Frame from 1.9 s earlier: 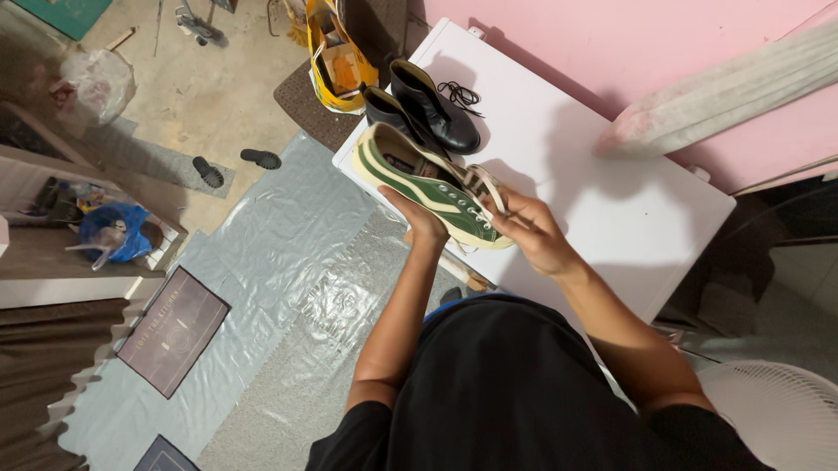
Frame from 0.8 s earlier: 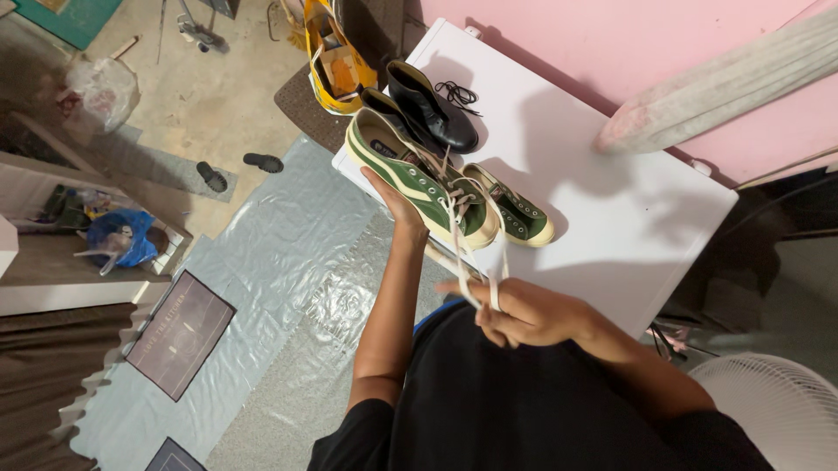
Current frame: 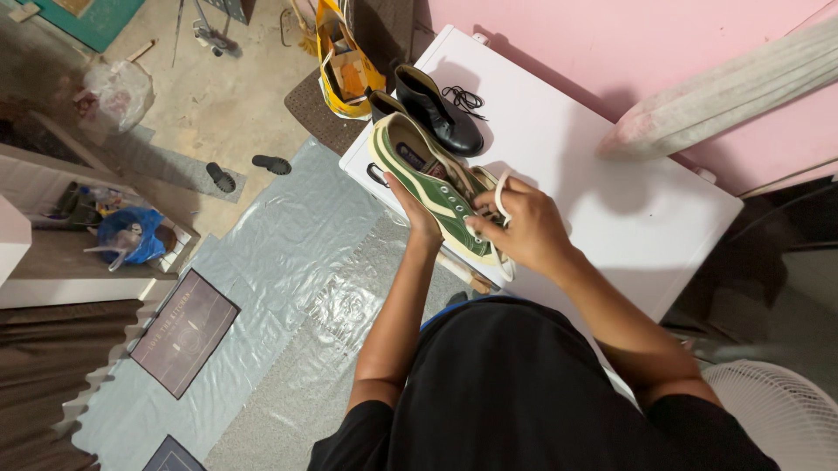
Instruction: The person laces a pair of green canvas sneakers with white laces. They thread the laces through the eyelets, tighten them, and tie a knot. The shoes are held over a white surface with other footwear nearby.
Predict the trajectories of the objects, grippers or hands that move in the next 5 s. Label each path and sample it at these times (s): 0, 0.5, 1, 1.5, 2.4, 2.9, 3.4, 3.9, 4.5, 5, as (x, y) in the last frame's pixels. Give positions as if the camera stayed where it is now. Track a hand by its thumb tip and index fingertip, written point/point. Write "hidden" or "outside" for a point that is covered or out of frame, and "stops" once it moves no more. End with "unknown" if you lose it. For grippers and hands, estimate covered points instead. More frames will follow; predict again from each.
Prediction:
green canvas sneaker: (439, 194) (435, 191) (446, 194) (445, 193) (466, 174) (472, 173) (474, 184) (463, 188) (463, 181) (464, 190)
white shoelace: (499, 207) (487, 225) (477, 229) (473, 229) (515, 199) (523, 201) (522, 217) (519, 211) (506, 228) (502, 235)
left hand: (387, 176)/(424, 158) (384, 174)/(423, 158) (395, 164)/(447, 164) (395, 163)/(444, 162) (408, 144)/(456, 137) (415, 149)/(461, 138) (424, 152)/(476, 148) (414, 152)/(470, 146) (420, 161)/(478, 153) (411, 160)/(484, 154)
right hand: (473, 223)/(482, 207) (484, 257)/(491, 249) (487, 222)/(476, 208) (481, 218)/(480, 211) (583, 179)/(578, 155) (595, 165)/(593, 148) (540, 175)/(544, 176) (567, 173)/(569, 187) (485, 221)/(507, 213) (485, 229)/(502, 226)

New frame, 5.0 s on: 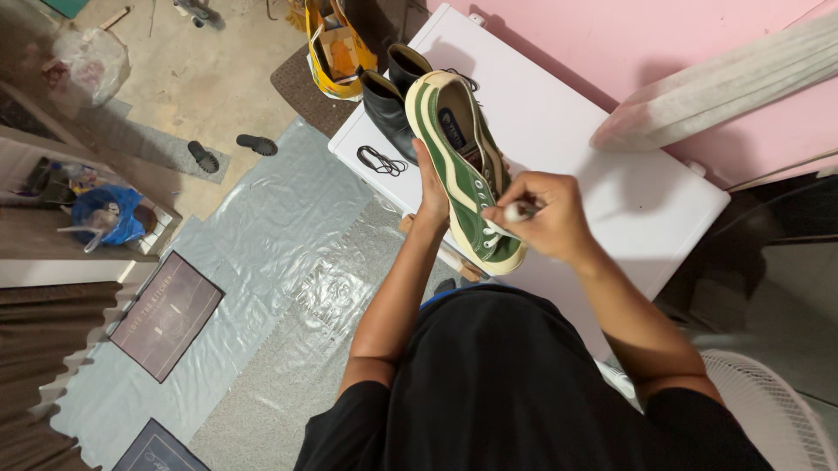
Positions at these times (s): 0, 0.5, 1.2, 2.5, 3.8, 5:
green canvas sneaker: (463, 174) (448, 172) (441, 168) (441, 163) (428, 155) (433, 153)
white shoelace: (503, 220) (505, 202) (485, 183) (474, 185) (476, 200) (478, 183)
left hand: (410, 141)/(485, 137) (396, 137)/(466, 142) (398, 138)/(444, 142) (396, 131)/(447, 136) (389, 141)/(433, 134) (390, 131)/(433, 127)
right hand: (486, 213)/(503, 210) (594, 131)/(596, 152) (527, 148)/(524, 147) (484, 177)/(478, 160) (467, 225)/(487, 236) (481, 204)/(479, 204)

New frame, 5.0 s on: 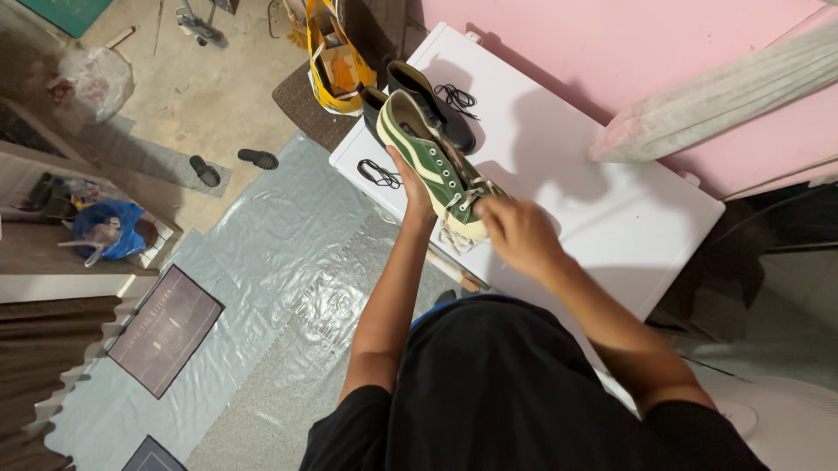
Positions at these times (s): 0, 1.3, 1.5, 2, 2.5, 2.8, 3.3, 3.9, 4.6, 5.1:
white shoelace: (475, 196) (482, 208) (476, 209) (455, 212) (488, 188) (466, 199) (479, 195) (465, 214) (450, 274) (473, 193)
left hand: (389, 147)/(431, 143) (381, 148)/(434, 144) (388, 144)/(440, 144) (387, 140)/(437, 142) (382, 143)/(432, 140) (383, 142)/(435, 141) (379, 147)/(435, 146) (393, 143)/(438, 147) (375, 140)/(416, 126) (381, 141)/(424, 133)
right hand: (479, 217)/(476, 216) (553, 218)/(533, 235) (531, 228)/(519, 238) (472, 207)/(466, 198) (552, 167)/(549, 163) (485, 203)/(479, 190) (517, 180)/(514, 178) (473, 210)/(468, 203) (456, 398)/(469, 393) (483, 205)/(480, 195)

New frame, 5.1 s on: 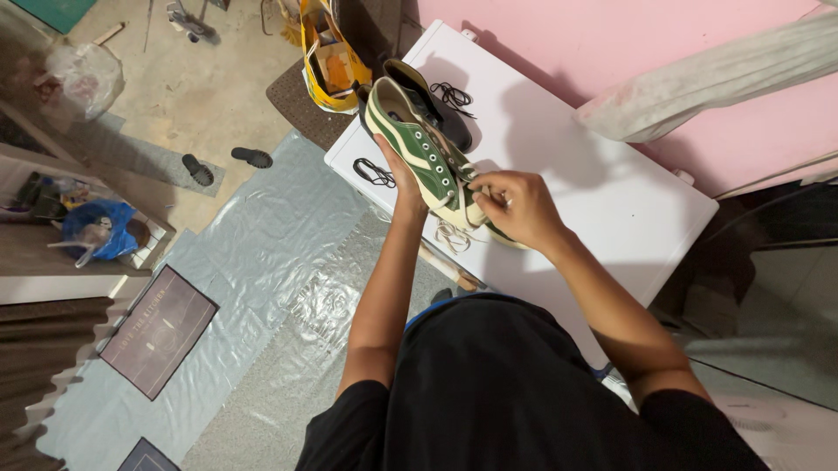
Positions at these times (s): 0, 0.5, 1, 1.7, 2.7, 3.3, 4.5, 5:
white shoelace: (469, 187) (470, 201) (473, 199) (468, 206) (495, 214) (482, 206) (507, 244) (574, 237)
left hand: (376, 135)/(419, 127) (382, 140)/(433, 139) (380, 140)/(427, 135) (381, 142)/(424, 132) (392, 146)/(440, 141) (383, 135)/(432, 129) (366, 139)/(402, 123) (364, 137)/(402, 119)
right hand: (479, 199)/(476, 188) (470, 206)/(475, 204) (476, 212)/(478, 207) (488, 204)/(486, 202) (483, 219)/(487, 215) (494, 206)/(479, 196) (583, 322)/(602, 329) (744, 279)/(719, 291)

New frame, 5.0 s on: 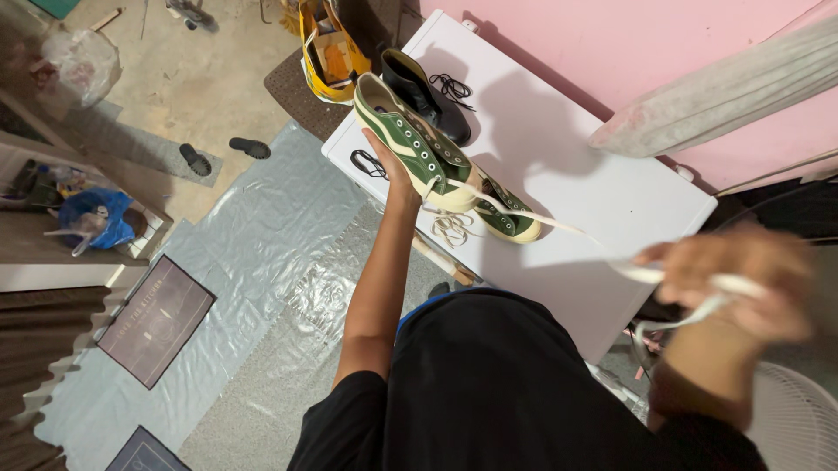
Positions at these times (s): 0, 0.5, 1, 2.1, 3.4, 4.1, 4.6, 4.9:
green canvas sneaker: (415, 144) (436, 140) (424, 147) (431, 150) (446, 147) (462, 155) (437, 165) (462, 175)
white shoelace: (576, 235) (488, 199) (572, 155) (518, 189) (498, 244) (499, 256) (508, 264) (513, 269)
left hand: (364, 130)/(403, 113) (386, 118)/(441, 113) (368, 130)/(415, 119) (381, 127)/(429, 122) (382, 114)/(451, 96) (408, 104)/(470, 86) (393, 114)/(440, 82) (387, 111)/(429, 76)
right hand: (747, 282)/(721, 293) (480, 206)/(482, 191) (652, 129)/(649, 133) (531, 178)/(520, 184) (517, 167)/(473, 185) (526, 181)/(467, 189) (486, 218)/(486, 187) (533, 187)/(476, 193)

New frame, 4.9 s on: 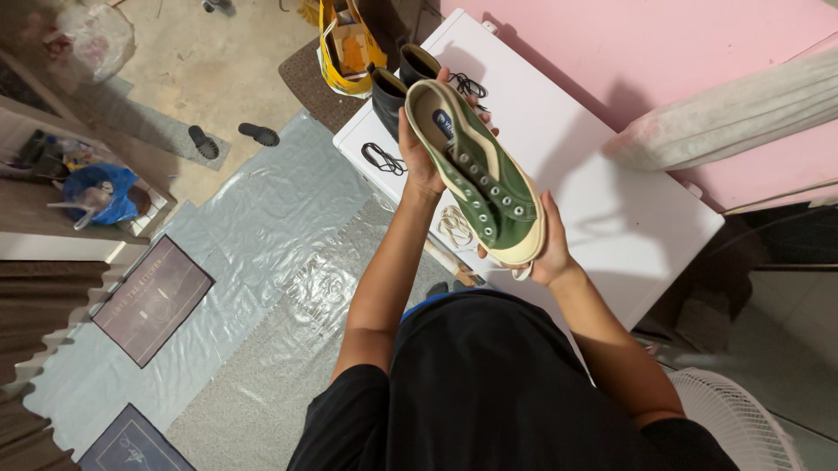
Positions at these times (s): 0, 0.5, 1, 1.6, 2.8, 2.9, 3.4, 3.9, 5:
green canvas sneaker: (474, 174) (461, 186) (457, 197) (453, 181) (463, 191) (464, 191) (468, 172) (474, 187) (481, 179)
white shoelace: (520, 272) (547, 177) (509, 185) (578, 229) (500, 257) (501, 257) (524, 261) (522, 242) (535, 247)
left hand: (402, 105)/(447, 72) (435, 94)/(476, 101) (450, 104)/(474, 111) (407, 96)/(439, 98) (447, 152)/(484, 152) (448, 155)/(486, 155) (388, 138)/(415, 122) (391, 185)/(398, 156) (414, 97)/(454, 129)
right hand: (546, 191)/(487, 193) (523, 175)/(520, 166) (496, 195)/(490, 181) (541, 231)/(546, 213) (471, 249)/(465, 246) (472, 251)/(467, 245) (552, 202)/(534, 226) (551, 191)/(532, 195) (557, 192)/(537, 196)

